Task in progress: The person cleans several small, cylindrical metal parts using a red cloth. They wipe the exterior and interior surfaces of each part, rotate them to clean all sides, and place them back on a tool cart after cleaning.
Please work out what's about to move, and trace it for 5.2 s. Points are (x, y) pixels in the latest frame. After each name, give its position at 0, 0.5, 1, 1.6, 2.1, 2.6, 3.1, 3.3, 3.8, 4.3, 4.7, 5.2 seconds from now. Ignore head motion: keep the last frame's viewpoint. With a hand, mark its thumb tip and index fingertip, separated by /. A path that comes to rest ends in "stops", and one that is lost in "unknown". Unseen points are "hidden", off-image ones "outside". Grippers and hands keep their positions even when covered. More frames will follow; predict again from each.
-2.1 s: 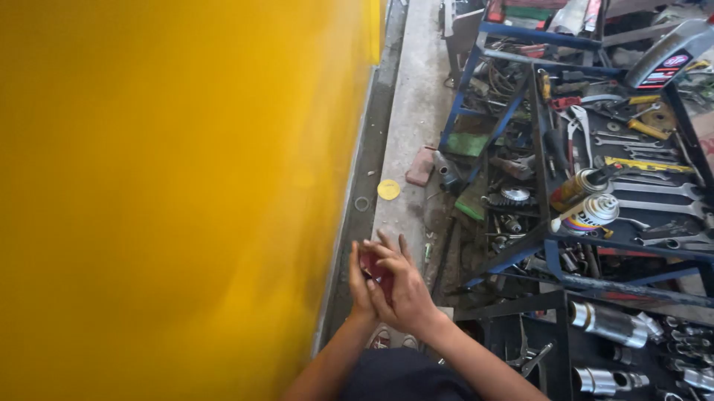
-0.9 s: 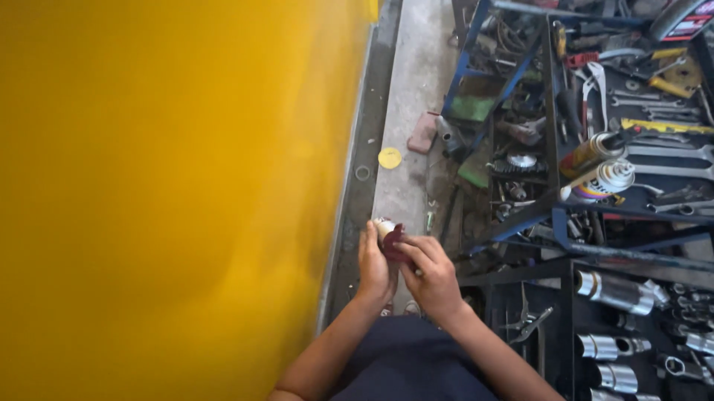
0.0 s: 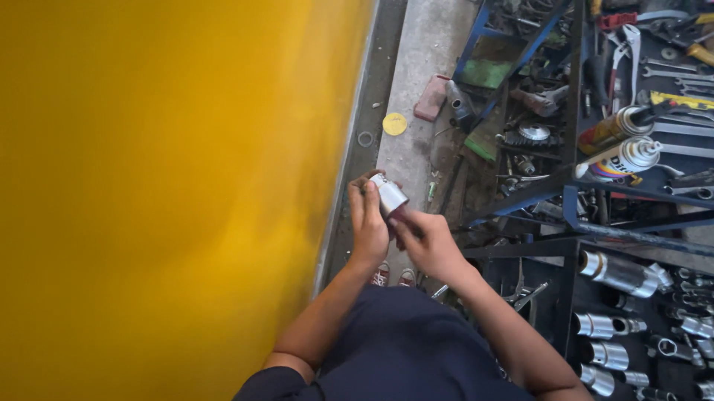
red cloth: (398, 214) (404, 220) (406, 220) (407, 219) (424, 220) (414, 224) (433, 211) (461, 200) (550, 233) (611, 285) (605, 276) (595, 273)
chrome socket: (387, 194) (391, 198) (401, 208) (386, 204) (399, 203) (391, 212) (405, 206) (425, 189) (517, 215) (579, 262) (573, 259) (574, 244)
left hand: (369, 184)/(378, 176) (390, 189)/(377, 182) (400, 201)/(391, 194) (373, 188)/(383, 188) (398, 196)/(394, 185) (396, 187)/(389, 188) (412, 190)/(406, 193) (439, 203)/(424, 179) (507, 234)/(513, 201) (566, 280)/(575, 246) (556, 273)/(563, 245) (556, 258)/(566, 231)
right hand: (394, 225)/(391, 224) (400, 220)/(395, 219) (409, 230)/(401, 226) (405, 230)/(408, 209) (408, 221)/(430, 193) (408, 228)/(405, 197) (433, 218)/(430, 196) (453, 206)/(457, 190) (541, 226)/(544, 222) (606, 278)/(610, 276) (602, 278)/(610, 275) (578, 266)/(585, 269)

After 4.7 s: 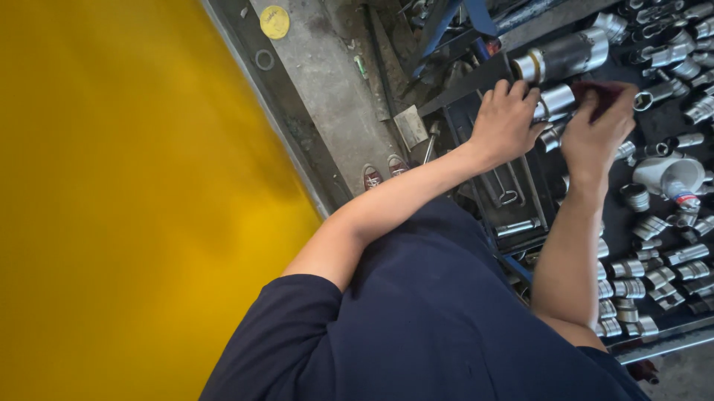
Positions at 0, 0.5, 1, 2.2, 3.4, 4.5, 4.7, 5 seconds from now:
red cloth: (597, 97) (584, 107) (571, 113) (520, 66) (342, 179) (357, 209) (376, 182) (366, 182)
chrome socket: (553, 102) (531, 86) outside stops
chrome socket: (552, 137) (552, 137) (552, 137) (487, 89) (345, 170) (345, 199) (353, 229) (342, 208)
left hand: (542, 128)/(536, 92) (535, 112)/(532, 76) (528, 139)/(553, 100) (470, 108)/(468, 69) (315, 170)/(328, 139) (322, 206)/(327, 180) (360, 221)/(327, 197) (382, 199)/(318, 186)
right hand: (594, 101)/(601, 92) (562, 112)/(571, 106) (558, 114)/(572, 116) (513, 63)/(500, 77) (354, 179)/(329, 173) (358, 192)/(319, 170) (374, 179)/(332, 150) (368, 174)/(331, 166)

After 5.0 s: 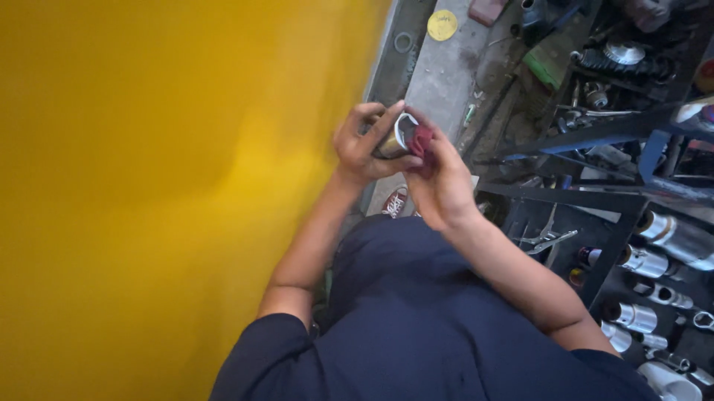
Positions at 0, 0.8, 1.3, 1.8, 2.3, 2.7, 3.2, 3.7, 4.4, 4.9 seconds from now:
red cloth: (421, 143) (396, 165) (419, 152) (425, 152) (411, 163) (440, 162) (431, 156) (437, 143) (405, 151) (382, 156)
chrome socket: (397, 135) (377, 144) (407, 153) (405, 147) (396, 127) (420, 158) (412, 142) (412, 142) (380, 141) (380, 157)
left hand: (424, 158)/(398, 104) (384, 152)/(370, 115) (409, 163)/(404, 118) (415, 137)/(403, 101) (402, 119)/(391, 89) (426, 133)/(400, 97) (427, 135)/(394, 91) (425, 130)/(407, 101) (378, 160)/(380, 121) (358, 146)/(383, 121)
right hand: (428, 137)/(410, 111) (405, 135)/(376, 132) (420, 119)/(406, 136) (427, 115)/(402, 121) (422, 119)/(413, 91) (448, 119)/(418, 112) (432, 126)/(428, 95) (424, 130)/(419, 112) (388, 158)/(383, 116) (387, 159)/(367, 136)

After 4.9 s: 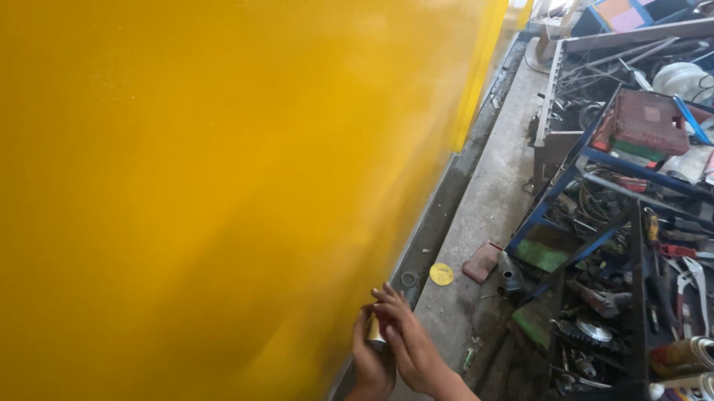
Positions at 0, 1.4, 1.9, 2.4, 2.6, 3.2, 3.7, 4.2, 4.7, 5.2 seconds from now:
red cloth: (386, 325) hidden hidden (414, 337) (411, 340) (413, 342) (411, 345) (396, 354) (392, 336) (407, 328)
chrome socket: (377, 329) (384, 345) (395, 333) (399, 358) (400, 356) (399, 343) (395, 348) (389, 342) (382, 336) (393, 330)
left hand: (360, 315)/(383, 298) (362, 323)/(376, 302) (375, 334)/(389, 323) (411, 350)/(401, 333) (408, 360)/(403, 347) (408, 346)/(394, 313) (391, 346)/(393, 320) (380, 342)/(384, 312) (366, 324)/(382, 308) (408, 330)/(397, 314)
right hand: (390, 329)/(376, 308) (386, 331)/(373, 313) (396, 381)/(375, 370) (428, 324)/(404, 313) (427, 326)/(400, 329) (417, 330)/(396, 328) (423, 332)/(409, 327) (397, 344)/(387, 339) (401, 334)/(391, 329) (416, 316)/(398, 311)

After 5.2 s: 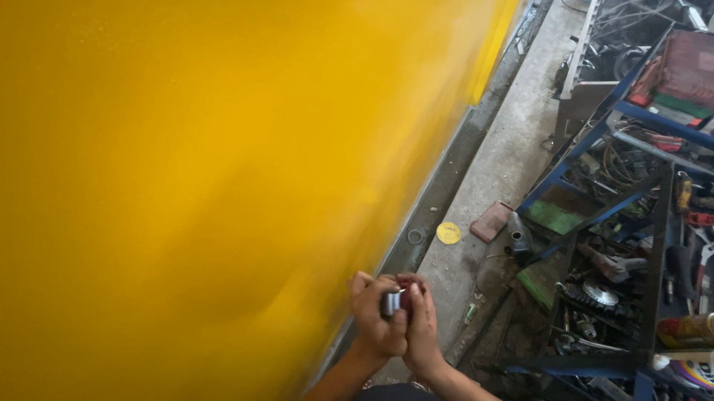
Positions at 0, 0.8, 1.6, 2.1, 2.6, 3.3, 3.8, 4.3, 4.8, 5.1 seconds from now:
red cloth: (408, 299) (414, 306) hidden hidden (416, 305) (415, 292) (428, 294) (415, 284) (413, 289) (416, 321)
chrome socket: (393, 302) (401, 310) (395, 322) (397, 323) (396, 307) (404, 320) (401, 303) (406, 302) (406, 313) (398, 315)
left hand: (408, 307)/(398, 288) (428, 322)/(408, 293) (401, 315)/(390, 284) (400, 319)/(397, 298) (380, 286)/(389, 288) (410, 321)/(408, 303) (413, 290)/(408, 288) (425, 307)/(407, 283) (412, 314)/(409, 294) (387, 311)/(390, 298)
right hand: (418, 288)/(401, 281) (425, 294)/(402, 284) (403, 297)/(387, 311) (410, 293)/(393, 315) (406, 307)/(409, 293) (411, 305)/(410, 291) (416, 293)/(416, 290) (420, 284)/(399, 291) (420, 288)/(406, 292) (413, 294)/(406, 329)

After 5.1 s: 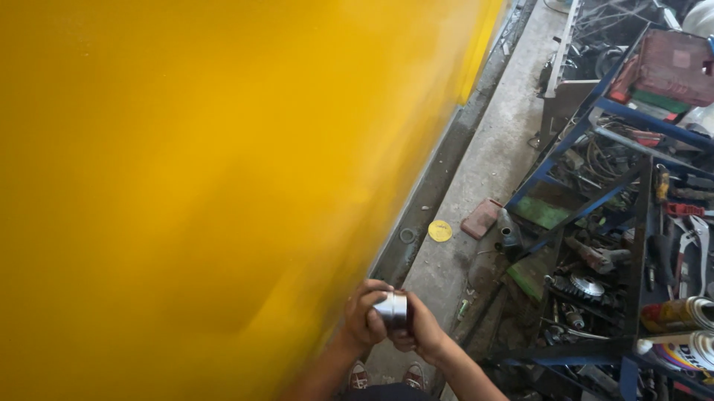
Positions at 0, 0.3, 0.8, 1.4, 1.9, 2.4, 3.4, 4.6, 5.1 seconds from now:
red cloth: (408, 316) (413, 318) (406, 296) (416, 316) (412, 322) (400, 323) (416, 295) (401, 314) (403, 309)
chrome socket: (390, 310) (381, 302) (382, 298) (387, 307) (381, 308) (377, 313) (364, 282) (390, 316) (384, 318)
left hand: (379, 306)/(382, 293) (360, 298)/(372, 287) (357, 285)/(375, 285) (381, 284)/(391, 304) (370, 283)/(378, 294) (378, 291)/(390, 304) (377, 281)/(366, 266) (399, 336)/(397, 308) (392, 340)/(401, 310)
right hand: (405, 290)/(399, 324) (413, 300)/(403, 325) (408, 302)/(404, 288) (411, 325)/(406, 311) (397, 329)/(395, 319) (400, 334)/(388, 319) (415, 293)/(413, 283) (405, 312)/(403, 320) (416, 311)/(402, 297)

